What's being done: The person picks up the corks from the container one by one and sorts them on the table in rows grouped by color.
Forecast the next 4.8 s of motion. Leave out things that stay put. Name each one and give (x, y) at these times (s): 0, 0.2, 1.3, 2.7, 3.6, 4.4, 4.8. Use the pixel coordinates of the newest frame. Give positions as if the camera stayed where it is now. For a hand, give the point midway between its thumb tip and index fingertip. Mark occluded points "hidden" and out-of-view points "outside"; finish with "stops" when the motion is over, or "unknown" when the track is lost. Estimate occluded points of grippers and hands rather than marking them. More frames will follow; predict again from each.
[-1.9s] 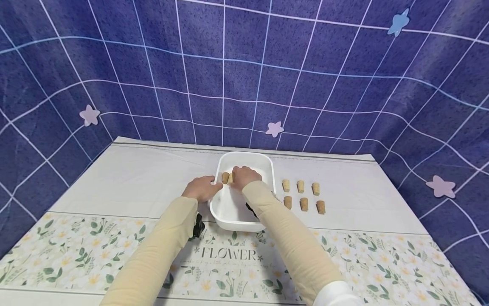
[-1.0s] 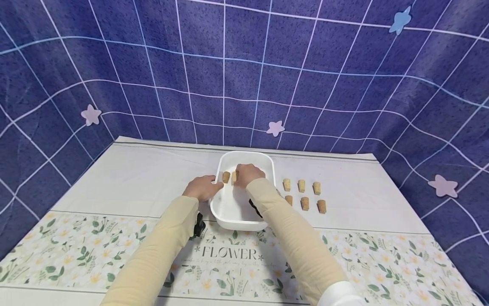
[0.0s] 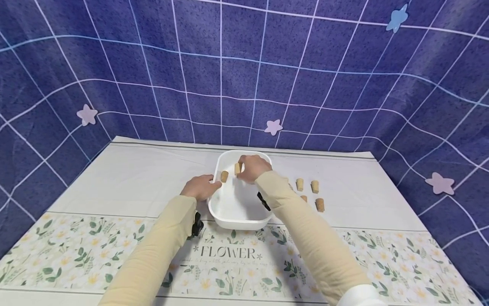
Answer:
light tan cork: (238, 168) (239, 166) (255, 160) (300, 165) (326, 175) (328, 183) (329, 187)
right hand: (233, 171) (235, 169) (250, 161) (296, 166) (322, 177) unknown

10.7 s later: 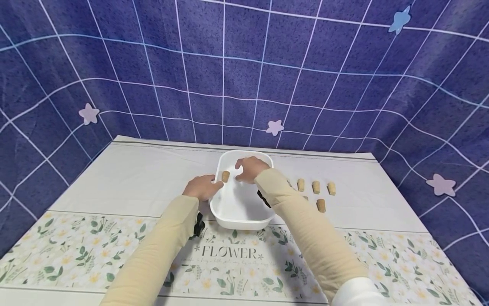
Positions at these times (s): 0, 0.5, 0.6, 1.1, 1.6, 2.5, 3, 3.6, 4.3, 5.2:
brown cork: (225, 176) (225, 176) (225, 176) (225, 177) (225, 178) (244, 160) (255, 156) (276, 159) (304, 165) (325, 180)
right hand: (231, 173) (224, 175) (224, 175) (221, 177) (221, 180) (240, 161) (252, 157) (272, 159) (300, 166) (321, 182)

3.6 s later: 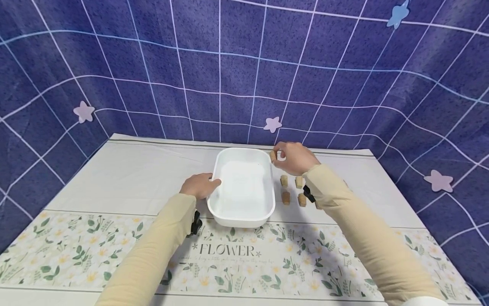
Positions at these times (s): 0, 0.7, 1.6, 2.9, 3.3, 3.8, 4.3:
brown cork: (274, 156) (302, 163) (323, 178) (333, 201) stops
right hand: (269, 157) (298, 164) (318, 179) (330, 204) stops

